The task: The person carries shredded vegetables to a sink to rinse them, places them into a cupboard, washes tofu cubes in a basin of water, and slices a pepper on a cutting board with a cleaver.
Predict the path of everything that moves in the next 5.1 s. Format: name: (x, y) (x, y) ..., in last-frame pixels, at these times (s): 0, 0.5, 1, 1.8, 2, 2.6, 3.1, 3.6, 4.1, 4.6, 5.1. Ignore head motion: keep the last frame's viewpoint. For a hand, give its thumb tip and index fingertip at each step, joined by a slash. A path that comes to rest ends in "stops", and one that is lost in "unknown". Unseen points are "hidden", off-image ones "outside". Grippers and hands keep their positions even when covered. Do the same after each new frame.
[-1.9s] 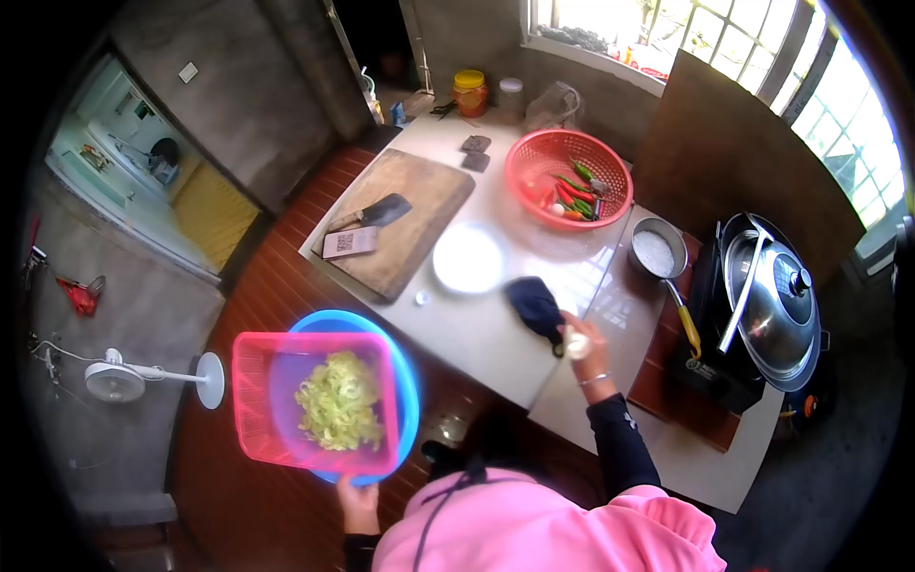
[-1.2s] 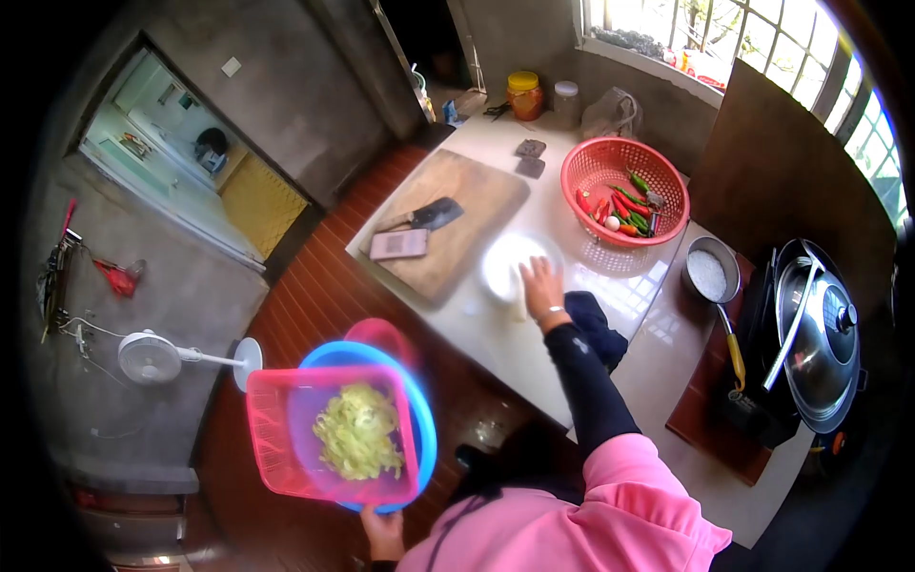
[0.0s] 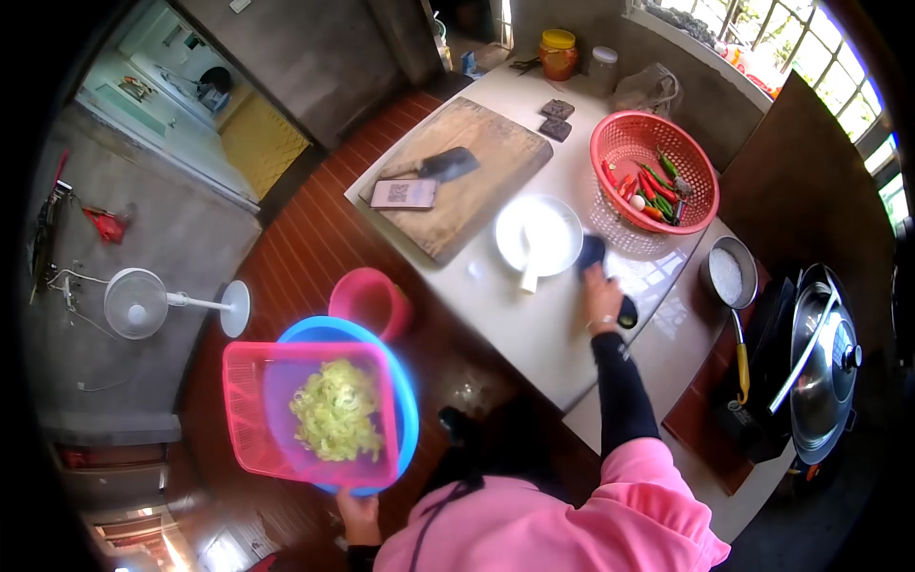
pink rectangular colander: (312, 412) (311, 393) (312, 401) (293, 429) (289, 429) (300, 411) (300, 410) (306, 413) (287, 410) (248, 431) (202, 413)
blue plastic basin: (343, 405) (341, 387) (342, 393) (316, 420) (314, 420) (324, 403) (325, 402) (330, 406) (304, 409) (259, 433) (209, 410)
shredded green vegetables: (336, 410) (335, 391) (336, 398) (312, 424) (309, 425) (320, 408) (319, 407) (325, 410) (304, 413) (260, 435) (209, 413)
dark blue rag: (596, 266) (567, 358) (528, 402) (472, 278) (459, 273) (607, 283) (481, 405) (611, 270) (594, 327) (628, 301) (628, 301)
left hand: (352, 479)/(347, 465) (354, 464)/(349, 448) (353, 467)/(350, 452) (338, 481)/(334, 474) (336, 485)/(332, 477) (340, 471)/(336, 456) (345, 466)/(342, 458) (346, 471)/(342, 459) (323, 470)/(322, 458) (281, 486)/(280, 480) (226, 446)/(224, 441)
right hand: (592, 281)/(590, 271) (591, 358)/(581, 350) (536, 434)/(528, 428) (460, 310)/(458, 300) (458, 309)/(448, 298) (585, 315)/(583, 296) (484, 404)/(467, 396) (598, 299)/(591, 292) (578, 353)/(568, 338) (387, 398)/(387, 389) (417, 363)/(420, 357)

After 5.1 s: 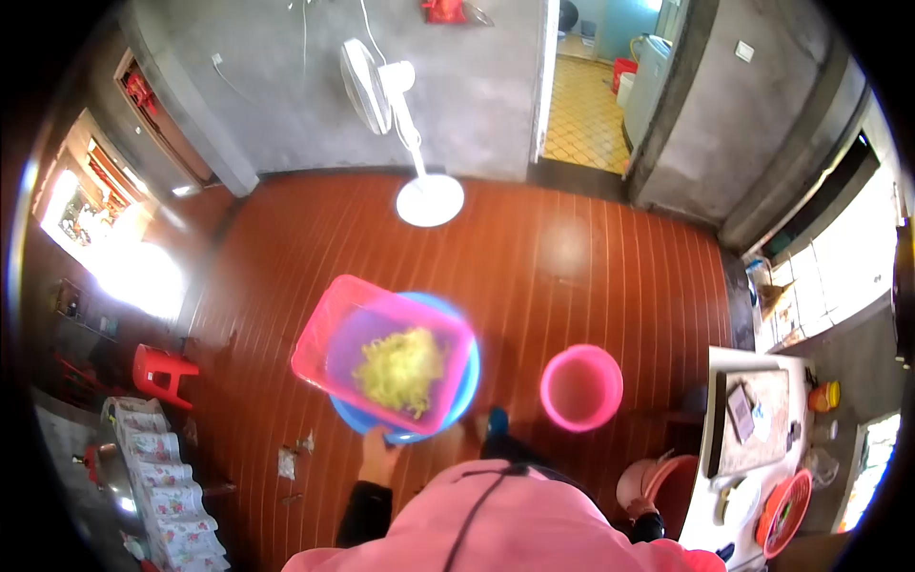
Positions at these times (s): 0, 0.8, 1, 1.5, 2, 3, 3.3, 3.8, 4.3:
pink rectangular colander: (383, 355) (480, 154) (516, 116) (569, 89) (601, 57) (589, 30) (593, 25) (596, 21) (598, 15)
blue plastic basin: (403, 368) (485, 165) (521, 126) (573, 96) (604, 63) (594, 34) (596, 28) (600, 24) (601, 19)
shredded green vegetables: (399, 370) (484, 167) (519, 128) (571, 96) (602, 63) (593, 34) (596, 29) (599, 24) (600, 19)
left hand: (390, 436)/(390, 425) (448, 193)/(453, 193) (489, 144)/(491, 144) (548, 103)/(547, 105) (579, 64)/(578, 63) (586, 37)/(585, 38) (587, 30)/(587, 31) (594, 25)/(592, 26) (593, 19)/(593, 19)
right hand: (628, 513)/(630, 508) (566, 219)/(563, 225) (609, 231)/(606, 235) (614, 136)/(615, 142) (651, 90)/(655, 96) (624, 42)/(625, 44) (626, 40)/(627, 42) (628, 32)/(627, 34) (624, 26)/(624, 29)

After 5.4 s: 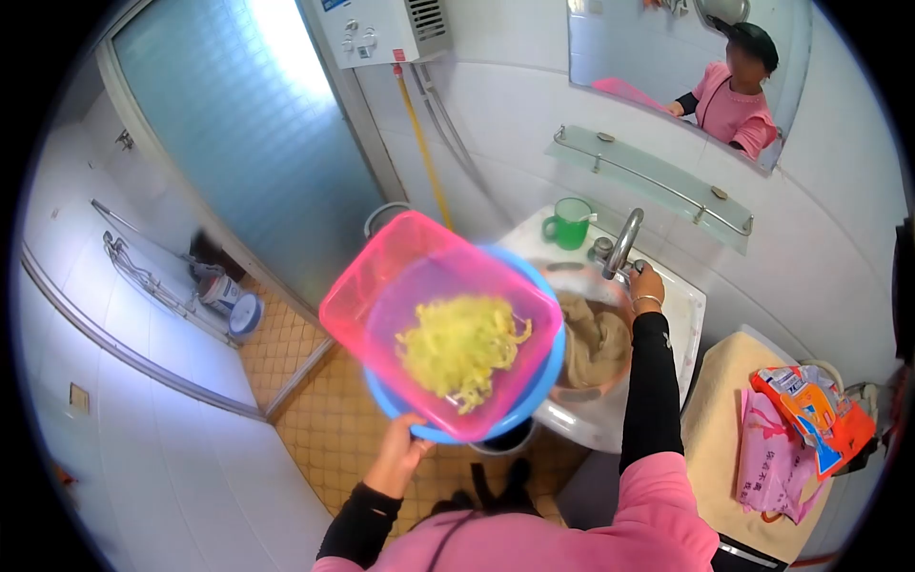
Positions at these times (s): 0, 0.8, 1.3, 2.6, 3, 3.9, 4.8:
pink rectangular colander: (440, 323) (474, 281) (502, 275) (563, 292) (532, 299) (551, 299) (554, 280)
blue plastic basin: (465, 343) (482, 309) (482, 304) (323, 361) (331, 367) (333, 394) (356, 391)
shredded green vegetables: (460, 346) (483, 307) (507, 297) (569, 320) (547, 319) (569, 318) (563, 303)
left hand: (422, 419)/(426, 401) (439, 363)/(443, 352) (432, 343)/(437, 330) (305, 415)/(305, 407) (315, 428)/(313, 418) (324, 452)/(322, 442) (337, 456)/(336, 445)
right hand: (633, 268)/(642, 268) (607, 277)/(598, 283) (586, 307)/(589, 305) (640, 304)/(635, 294) (617, 306)/(614, 296) (631, 314)/(628, 305) (621, 318)/(619, 306)

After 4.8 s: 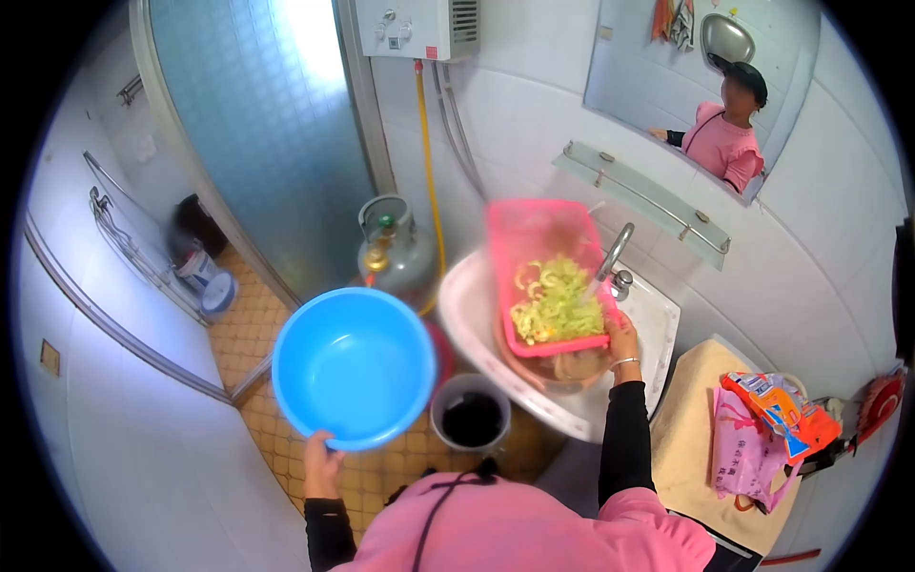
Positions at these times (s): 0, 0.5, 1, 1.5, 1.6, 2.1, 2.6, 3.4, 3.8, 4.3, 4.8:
pink rectangular colander: (550, 279) (414, 316) (524, 281) (536, 279) (538, 279) (538, 280) (538, 279) (536, 278) (533, 282) stops
blue plastic basin: (353, 369) (439, 329) (527, 312) (536, 307) stops
shredded green vegetables: (556, 300) (443, 335) (546, 301) (543, 296) (548, 298) (548, 300) (546, 300) stops
beige wet cloth: (575, 366) (575, 366) hidden hidden hidden hidden hidden (652, 316) (640, 304) (620, 346) (620, 346)
left hand: (329, 434)/(327, 423) (379, 374)/(385, 364) (480, 347)/(484, 338) (489, 344)/(491, 335) (488, 343)/(490, 335) (484, 346)/(488, 337) (483, 348)/(486, 337) stops
right hand: (608, 317)/(606, 307) (515, 316)/(506, 306) (609, 314)/(611, 306) (622, 317)/(624, 312) (623, 315)/(624, 311) (599, 329)/(606, 317) (600, 322)/(614, 305) (675, 304)/(676, 295) (629, 312)/(634, 299) (632, 325)/(633, 314) (624, 276)/(619, 272)

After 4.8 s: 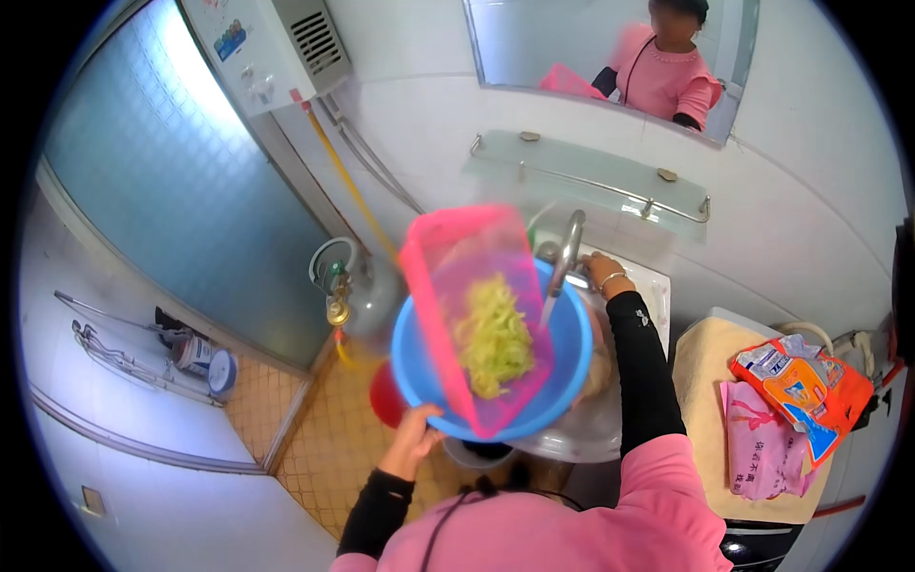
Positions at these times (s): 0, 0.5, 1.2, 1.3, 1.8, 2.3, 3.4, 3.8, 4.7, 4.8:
pink rectangular colander: (475, 319) (481, 318) (464, 330) (451, 341) (402, 385) (500, 536) outside hidden hidden hidden
blue plastic basin: (492, 349) (490, 350) (476, 361) (465, 373) (426, 424) (491, 566) outside outside outside outside
shredded green vegetables: (492, 336) (494, 337) (481, 347) (473, 359) (427, 413) (497, 557) outside outside hidden hidden
left hand: (436, 411)/(442, 397) (437, 411)/(445, 397) (427, 430)/(428, 419) (416, 440)/(416, 432) (365, 492)/(376, 467) (396, 567)/(422, 553) outside outside outside outside
right hand: (590, 267)/(585, 262) (595, 271)/(601, 267) (581, 271)/(598, 262) (582, 272)/(600, 261) (538, 445)/(546, 424) outside outside outside outside unknown

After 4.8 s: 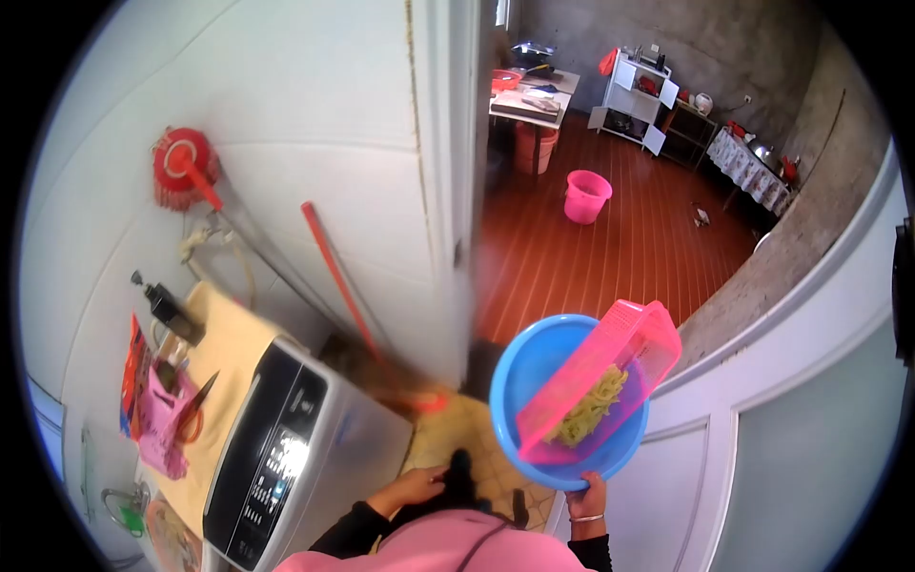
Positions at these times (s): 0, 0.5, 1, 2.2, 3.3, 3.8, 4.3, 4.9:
pink rectangular colander: (600, 385) (601, 384) (597, 390) (597, 387) (542, 358) (499, 340) (458, 308) (454, 290)
blue plastic basin: (569, 402) (578, 396) (581, 407) (592, 413) (541, 374) (514, 349) (478, 311) (474, 292)
shredded green vegetables: (589, 408) (589, 401) (594, 406) (604, 404) (546, 368) (511, 339) (472, 300) (467, 283)
dark tofu cube: hidden hidden hidden (451, 165) (451, 165) (451, 165) (451, 165) (461, 191)
left hand: (442, 485)/(447, 470) (483, 429)/(488, 414) (500, 449)/(498, 442) unknown
right hand: (584, 473)/(588, 466) (583, 452)/(587, 448) (607, 453)/(607, 446) (642, 429)/(639, 423) (575, 381)/(572, 373) (549, 358)/(544, 345) (521, 261)/(516, 253) (489, 220)/(484, 206)

